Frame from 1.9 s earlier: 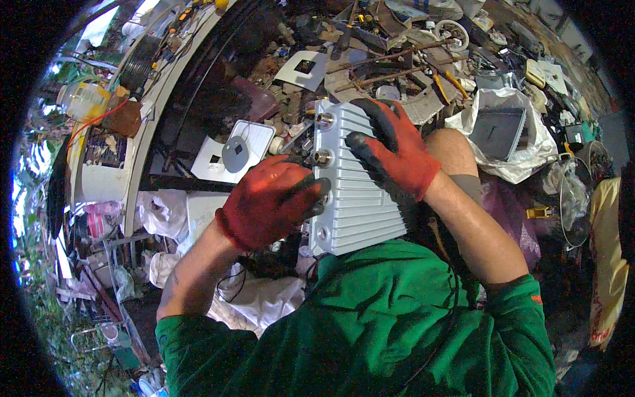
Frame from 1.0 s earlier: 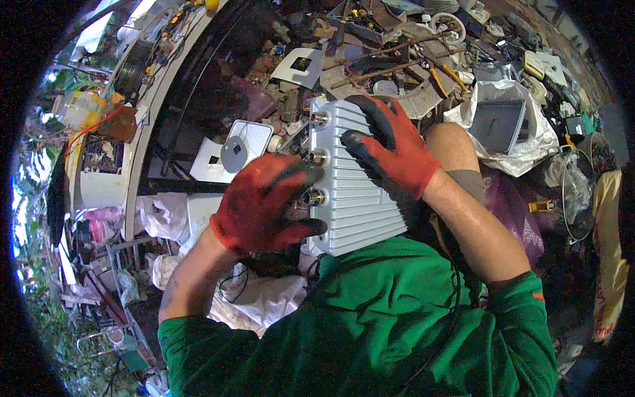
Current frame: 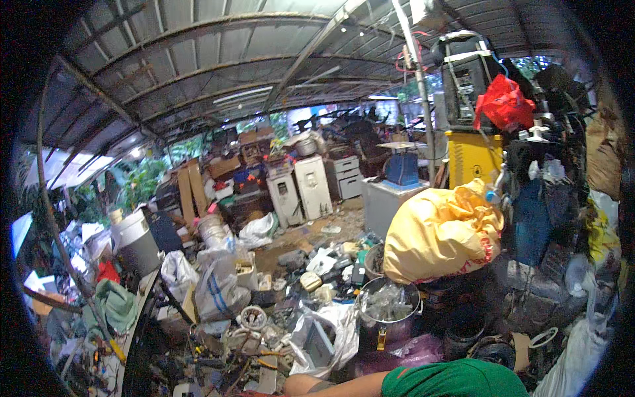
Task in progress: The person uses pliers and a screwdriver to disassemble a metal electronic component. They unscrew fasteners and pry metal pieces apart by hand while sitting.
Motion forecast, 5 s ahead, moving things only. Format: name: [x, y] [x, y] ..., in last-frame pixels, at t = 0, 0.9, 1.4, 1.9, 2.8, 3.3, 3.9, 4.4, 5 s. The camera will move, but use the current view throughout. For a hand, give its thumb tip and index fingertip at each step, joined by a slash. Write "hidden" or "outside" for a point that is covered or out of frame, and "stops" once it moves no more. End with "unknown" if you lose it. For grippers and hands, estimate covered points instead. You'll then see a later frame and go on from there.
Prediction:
small metal coaxial connector with wire: hidden hidden hidden hidden outside outside hidden outside [246, 370]
right hand: outside/[233, 396] outside outside outside outside outside outside/[229, 383] outside [240, 364]/[239, 365]

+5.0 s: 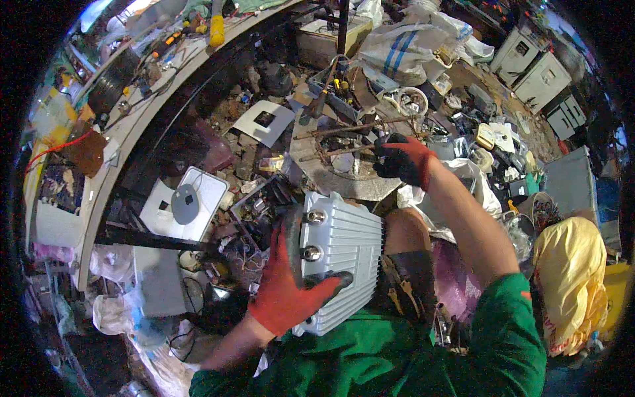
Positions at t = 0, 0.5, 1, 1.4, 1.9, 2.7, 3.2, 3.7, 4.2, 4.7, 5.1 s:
silver finned metal housing: [335, 258] [334, 256] [338, 265] [374, 272] [399, 286] [393, 286] [393, 286] [395, 287] [401, 294] [407, 297] [406, 296]
yellow-handled pliers: [400, 286] [400, 286] [400, 286] [397, 284] [455, 278] [400, 324] [415, 325] [438, 294] [432, 303] [437, 308] [437, 308]
left hand: [341, 275]/[301, 212] [318, 278]/[304, 240] [327, 308]/[304, 262] [375, 309]/[354, 258] [398, 321]/[383, 264] [383, 346]/[369, 301] [390, 347]/[386, 289] [394, 274]/[400, 198] [398, 294]/[423, 217] [422, 267]/[436, 235] [413, 263]/[421, 215]
right hand: [381, 147]/[376, 146] [372, 72]/[379, 80] [428, 296]/[434, 262] [412, 313]/[423, 284] [472, 308]/[483, 285] [411, 374]/[429, 342] [422, 369]/[424, 337] [444, 345]/[449, 317] [421, 361]/[432, 329] [426, 357]/[439, 332] [435, 347]/[454, 322]

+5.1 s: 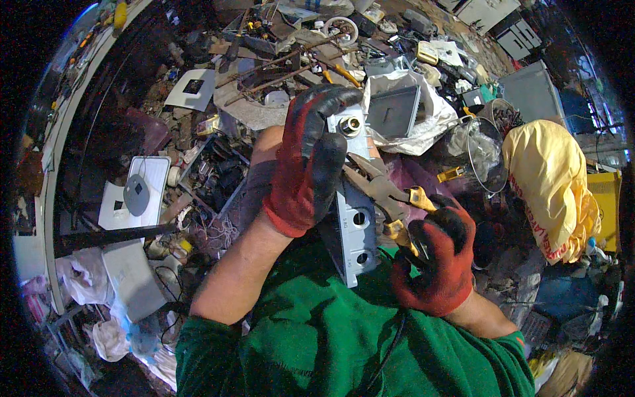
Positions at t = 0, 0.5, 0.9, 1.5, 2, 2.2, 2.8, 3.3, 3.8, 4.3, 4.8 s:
silver finned metal housing: [353, 197] [366, 192] [377, 196] [383, 189] [370, 186] [377, 196] [360, 198] [361, 190] [363, 191] [366, 193] [378, 194]
yellow-handled pliers: [400, 208] [420, 192] [426, 200] [434, 183] [421, 151] [420, 144] [419, 138] [410, 201] [426, 204] [432, 222] [436, 226]
left hand: [337, 141]/[340, 95] [337, 106]/[341, 86] [360, 106]/[362, 88] [366, 97]/[368, 78] [348, 104]/[354, 85] [369, 124]/[366, 91] [334, 120]/[335, 93] [342, 205]/[360, 153] [357, 146]/[347, 95] [396, 143]/[395, 120] [422, 151]/[402, 122]
right hand: [412, 258]/[423, 218] [426, 221]/[447, 167] [428, 222]/[448, 178] [432, 199]/[446, 153] [431, 147]/[422, 108] [426, 113]/[397, 102] [434, 120]/[424, 87] [422, 237]/[396, 215] [426, 255]/[433, 200] [434, 275]/[447, 225] [428, 270]/[445, 233]

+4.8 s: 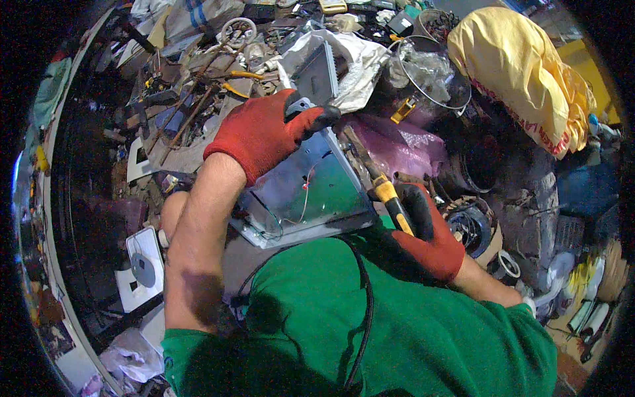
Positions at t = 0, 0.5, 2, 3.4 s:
silver finned metal housing: [306, 181] [298, 188] [297, 194] [334, 186]
yellow-handled pliers: [382, 186] [376, 184] [384, 182] [395, 196]
left hand: [316, 116]/[290, 96] [320, 117]/[279, 101] [326, 119]/[281, 123] [359, 140]/[308, 125]
right hand: [392, 238]/[399, 188] [387, 230]/[392, 178] [393, 208]/[387, 176] [387, 235]/[387, 189]

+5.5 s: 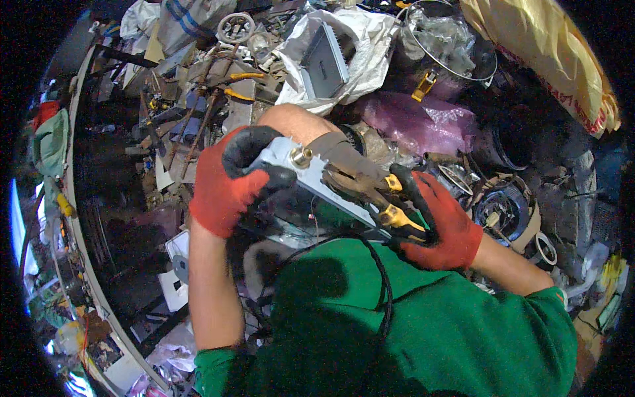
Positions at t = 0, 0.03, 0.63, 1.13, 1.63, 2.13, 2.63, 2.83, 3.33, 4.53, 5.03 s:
silver finned metal housing: [316, 189] [313, 189] [288, 209] [282, 208] [279, 210] [268, 219] [292, 200] [292, 186] [284, 218] [263, 230] [243, 214]
yellow-handled pliers: [385, 198] [383, 198] [356, 195] [371, 173] [358, 191] [342, 194] [340, 212] [366, 197] [354, 210] [371, 198] [313, 130]
left hand: [281, 173]/[271, 138] [280, 170]/[271, 136] [244, 160]/[245, 137] [222, 184]/[205, 151] [259, 247]/[210, 215] [243, 227]/[199, 182] [250, 171]/[266, 140] [247, 167]/[250, 138] [221, 242]/[207, 211] [261, 259]/[216, 201] [220, 214]/[174, 189]
right hand: [406, 246]/[408, 174] [405, 246]/[407, 174] [393, 237]/[385, 198] [400, 238]/[388, 186] [399, 261]/[373, 219] [382, 263]/[360, 225] [378, 293]/[356, 242] [397, 286]/[381, 233] [418, 288]/[386, 247] [389, 247]/[398, 164] [357, 170]/[315, 94]

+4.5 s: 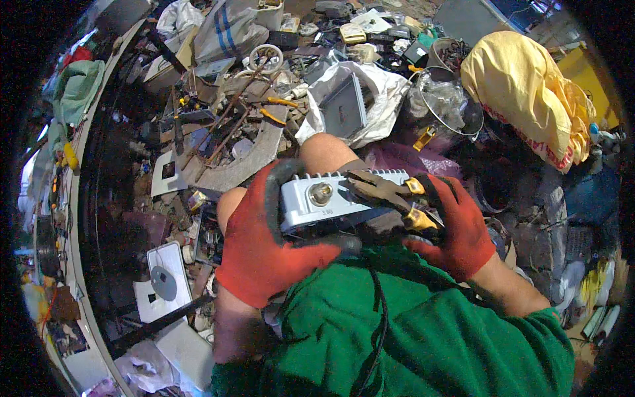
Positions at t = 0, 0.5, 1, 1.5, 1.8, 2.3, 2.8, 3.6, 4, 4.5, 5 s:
silver finned metal housing: [339, 203] [319, 190] [270, 206] [274, 204] [270, 205] [262, 191] [280, 191] [278, 200] [281, 200] [281, 187] [268, 177]
yellow-handled pliers: [407, 199] [382, 140] [313, 121] [313, 117] [313, 119] [307, 119] [336, 132] [333, 132] [340, 132] [335, 130] [318, 121]
left hand: [328, 231]/[298, 173] [293, 188]/[249, 157] [240, 186]/[212, 163] [233, 183]/[210, 163] [228, 189]/[207, 168] [224, 186]/[206, 168] [242, 186]/[218, 160] [257, 191]/[225, 170] [255, 200]/[225, 171] [249, 203]/[225, 170] [247, 193]/[222, 168]
right hand: [415, 241]/[430, 174] [407, 173]/[390, 117] [335, 159]/[325, 108] [336, 147]/[327, 109] [339, 142]/[322, 105] [328, 137]/[307, 98] [378, 149]/[334, 106] [357, 167]/[353, 115] [364, 161]/[348, 110] [359, 155]/[335, 101] [354, 146]/[307, 90]

